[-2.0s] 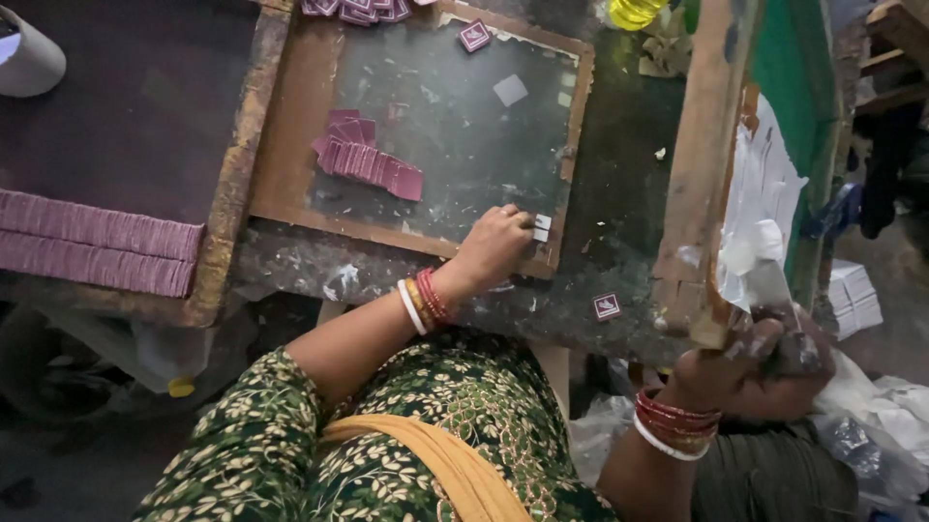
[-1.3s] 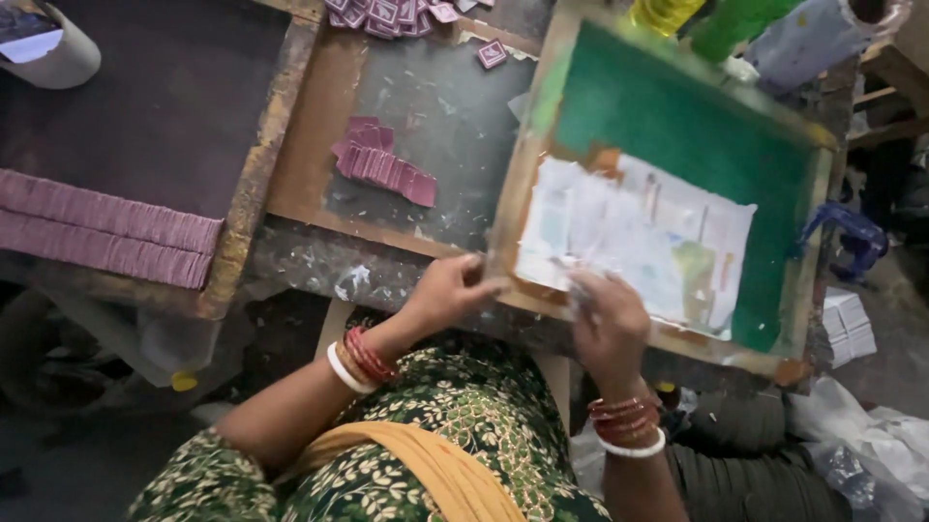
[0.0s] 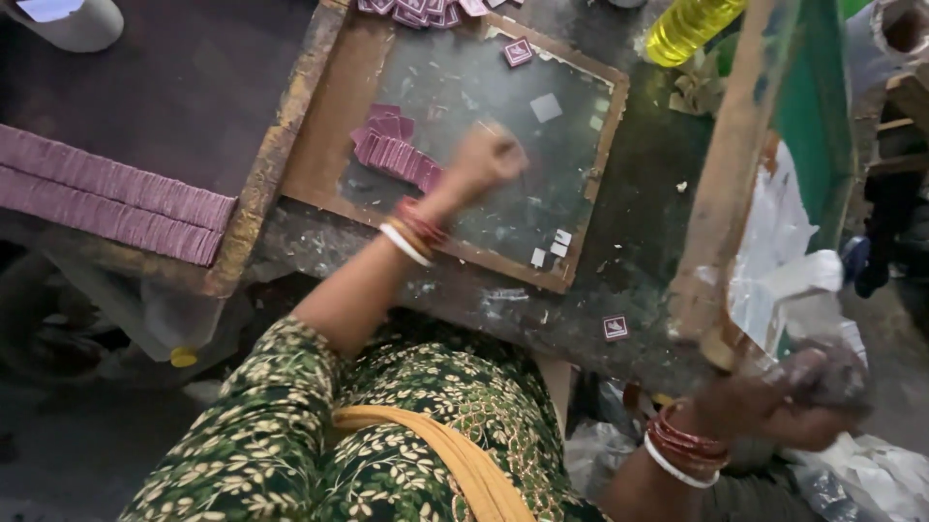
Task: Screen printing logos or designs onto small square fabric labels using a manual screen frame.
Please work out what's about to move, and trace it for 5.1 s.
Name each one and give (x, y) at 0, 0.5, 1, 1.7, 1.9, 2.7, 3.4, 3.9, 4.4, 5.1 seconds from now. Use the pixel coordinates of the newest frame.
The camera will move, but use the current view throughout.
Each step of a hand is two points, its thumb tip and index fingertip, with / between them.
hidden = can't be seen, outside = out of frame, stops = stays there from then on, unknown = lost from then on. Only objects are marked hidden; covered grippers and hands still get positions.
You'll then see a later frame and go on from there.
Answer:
wooden screen frame with green mesh: (769, 181) (754, 181) (782, 195) (759, 171) (679, 188) (699, 186) (810, 182) (799, 174) (794, 184) (792, 192)
small ink-covered squeegee: (813, 316) (798, 306) (825, 316) (765, 294) (586, 274) (652, 304) (852, 330) (825, 327) (823, 319) (809, 321)
fanned bunch of blank pink labels: (395, 151) (448, 178) (440, 157) stops
small square pink label: hidden hidden hidden hidden hidden hidden hidden hidden (477, 209) (547, 236)
left hand: (523, 159)/(511, 152) (467, 187)/(453, 141) (530, 237)/(525, 234) (544, 296)/(544, 290) (517, 285)/(501, 283) (531, 332)/(532, 300) (510, 148)/(501, 145) (511, 190)/(505, 159) (482, 207)/(473, 204) (540, 255)/(547, 247)
right hand: (818, 357)/(833, 355) (800, 347)/(823, 349) (831, 363)/(852, 363) (771, 328)/(776, 319) (597, 281)/(601, 265) (627, 302)/(638, 287) (846, 378)/(870, 376) (833, 370)/(853, 374) (842, 362)/(853, 361) (823, 359)/(837, 357)

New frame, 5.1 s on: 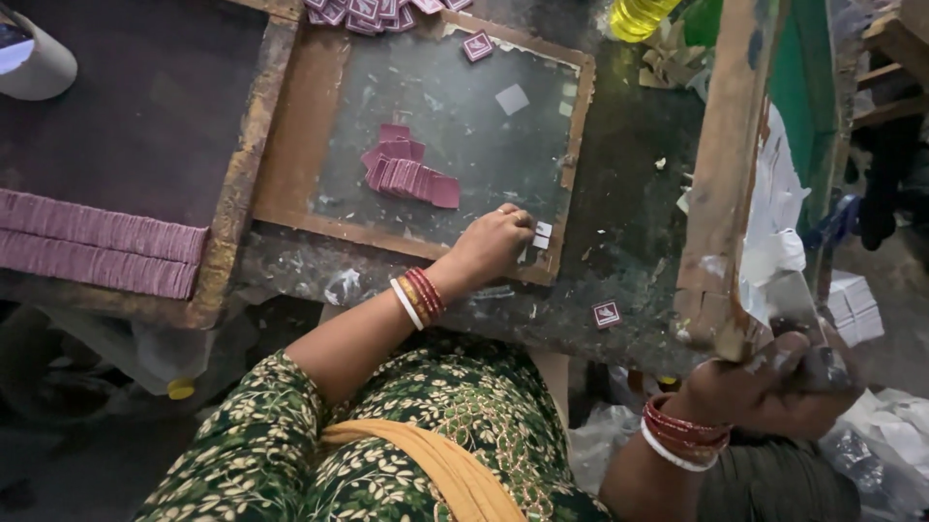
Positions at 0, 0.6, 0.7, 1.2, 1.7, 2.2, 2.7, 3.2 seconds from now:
wooden screen frame with green mesh: (758, 167) (645, 193) (641, 196) (633, 198) (739, 151) (738, 154) (742, 159) (723, 160)
small ink-covered squeegee: (787, 297) (538, 259) (534, 225) (533, 279) (776, 290) (785, 295) (776, 289) (722, 298)
small square pink label: (446, 193) (446, 193) (446, 193) (446, 193) (446, 193) (450, 210) (517, 231) (518, 228)
left hand: (522, 251)/(528, 243) (487, 302)/(462, 278) (476, 307)/(453, 280) (474, 311)/(457, 278) (521, 217)/(514, 210) (461, 218)/(450, 211) (513, 241)/(521, 230) (526, 290)/(526, 282)
right hand: (802, 336)/(819, 332) (543, 256)/(544, 242) (540, 229)/(542, 219) (520, 309)/(514, 284) (779, 333)/(802, 326) (788, 347)/(808, 335) (784, 339)/(809, 328) (732, 309)/(753, 311)

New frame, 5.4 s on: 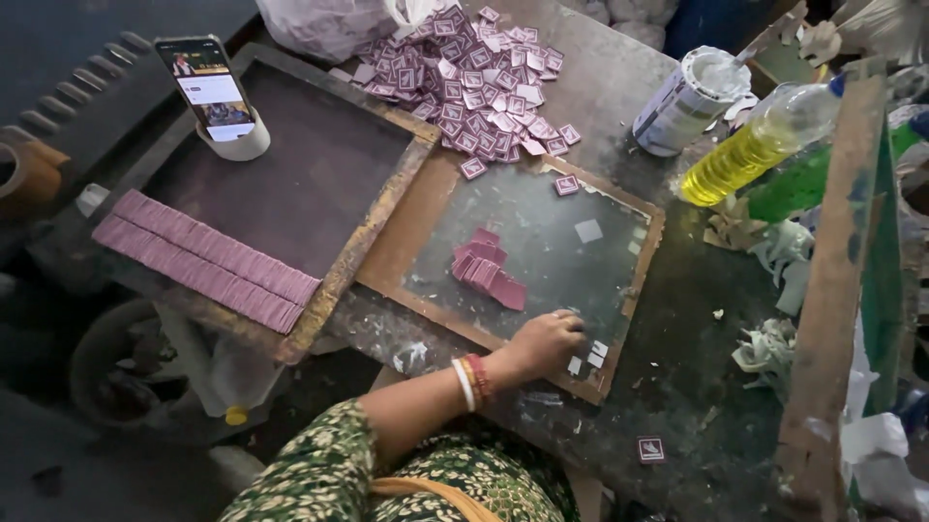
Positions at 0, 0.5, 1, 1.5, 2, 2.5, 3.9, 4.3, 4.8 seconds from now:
wooden screen frame with green mesh: hidden hidden hidden (689, 338) (741, 326) (884, 336) hidden (741, 338) (687, 341)
small ink-covered squeegee: hidden hidden hidden (588, 322) (692, 438) outside hidden (669, 440) (586, 393)
small square pink label: (579, 345) (587, 348) (581, 344) (581, 344) (581, 344) (592, 317) hidden hidden hidden
left hand: (571, 348)/(577, 343) (578, 368)/(586, 360) (575, 399)/(577, 397) (503, 406)/(492, 381) (561, 444)/(551, 413) (578, 309)/(574, 307) (578, 383)/(582, 372) (561, 399)/(566, 402) (510, 407)/(491, 381)

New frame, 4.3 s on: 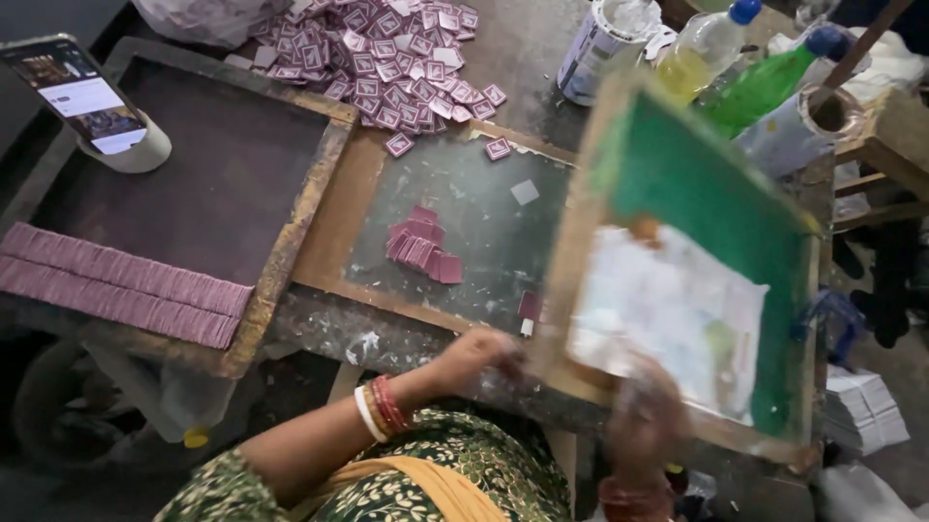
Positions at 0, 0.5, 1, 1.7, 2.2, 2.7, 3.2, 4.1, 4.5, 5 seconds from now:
wooden screen frame with green mesh: (682, 268) (638, 278) (643, 279) (705, 258) (741, 300) (765, 283) (757, 287) (644, 276) (643, 277) (710, 253)
small ink-covered squeegee: (627, 380) (547, 348) (533, 305) (667, 363) (803, 396) (823, 408) (798, 393) (538, 280) (551, 364) (757, 375)
small square pink label: (530, 304) hidden hidden hidden (446, 140) hidden hidden hidden hidden hidden
small square pink label: hidden hidden hidden hidden hidden (468, 292) (525, 309) hidden hidden (521, 305)
left hand: (520, 360)/(528, 362) (478, 376)/(456, 354) (477, 377)/(456, 356) (479, 291)/(479, 283) (445, 216)/(437, 216) (467, 298)/(468, 292) (520, 320)/(530, 316) (473, 375)/(455, 357) (485, 394)/(468, 371) (513, 281)/(507, 280)
right hand: (610, 377)/(621, 367) (552, 352)/(554, 342) (534, 320)/(529, 299) (666, 396)/(678, 381) (793, 461)/(813, 453) (832, 462)/(847, 473) (817, 451)/(840, 446) (537, 285)/(532, 274) (554, 380)/(554, 364) (765, 421)/(788, 416)

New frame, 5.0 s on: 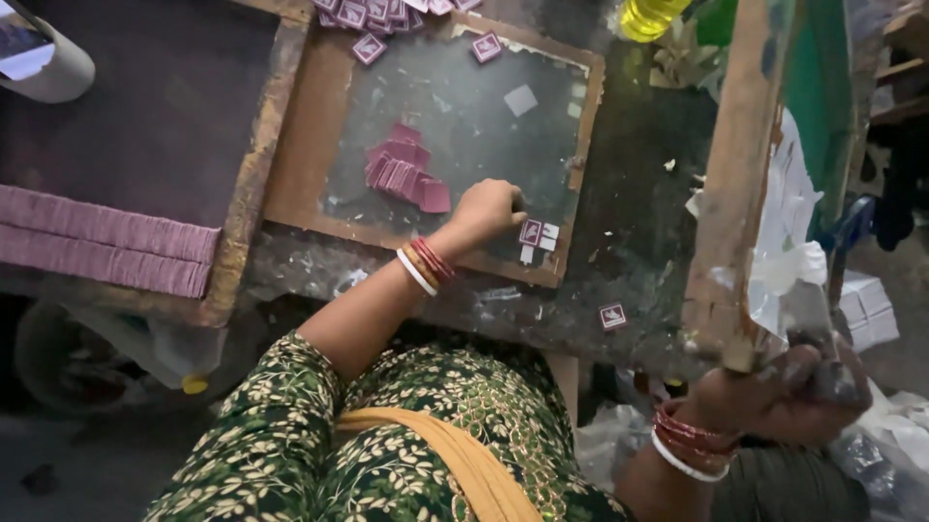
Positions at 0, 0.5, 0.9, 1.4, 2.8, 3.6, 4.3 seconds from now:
wooden screen frame with green mesh: (762, 167) (785, 180) (776, 180) (765, 152) hidden (808, 172) (802, 189)
small ink-covered squeegee: (803, 304) (833, 322) (810, 316) (754, 278) hidden (845, 336) (834, 321)
small square pink label: hidden (446, 197) (536, 235) (536, 228) (536, 228) hidden hidden
small square pink label: hidden hidden hidden hidden hidden (454, 196) (541, 239)
left hand: (523, 206)/(516, 205) (458, 207)/(450, 209) (532, 255)/(538, 243) (529, 281)/(538, 273) (521, 227)/(521, 219) (462, 214)/(460, 208) (536, 257)/(546, 252)
right hand: (809, 354)/(831, 346) (833, 377)/(869, 379) (825, 363)/(839, 357) (749, 333)/(761, 326) unknown

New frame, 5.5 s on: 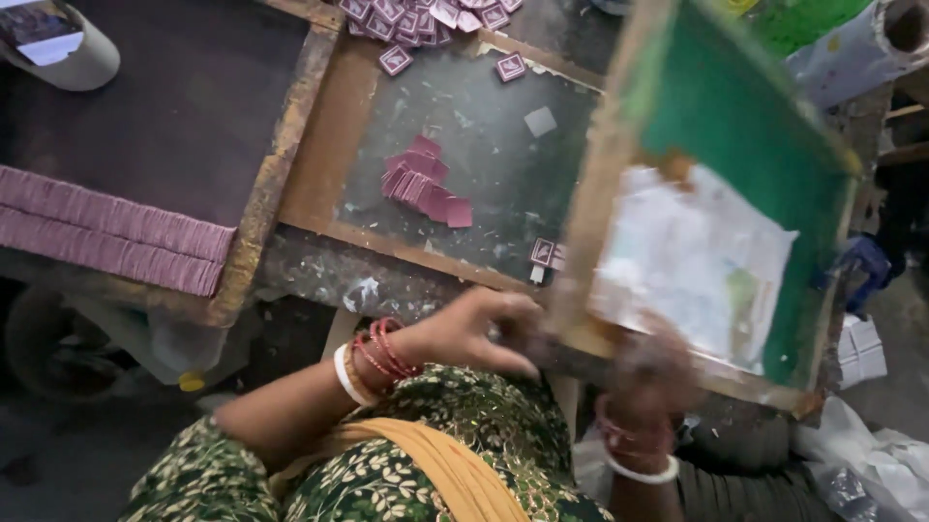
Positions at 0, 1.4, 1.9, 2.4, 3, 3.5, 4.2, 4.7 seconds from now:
wooden screen frame with green mesh: (704, 203) (817, 171) (764, 191) (719, 208) (680, 206) (674, 230) (760, 201) (801, 192)
small ink-covered squeegee: (646, 316) (828, 352) (712, 318) (623, 293) (591, 254) (573, 206) (746, 319) (841, 351)
left hand: (529, 369)/(534, 340) (540, 265)/(553, 255) (545, 247)/(550, 243) (538, 294)/(534, 292) (497, 301)/(473, 283) (496, 321)/(477, 291) (541, 302)/(550, 287) (460, 144)/(446, 116)
right hand: (623, 329)/(631, 316) (796, 383)/(818, 373) unknown

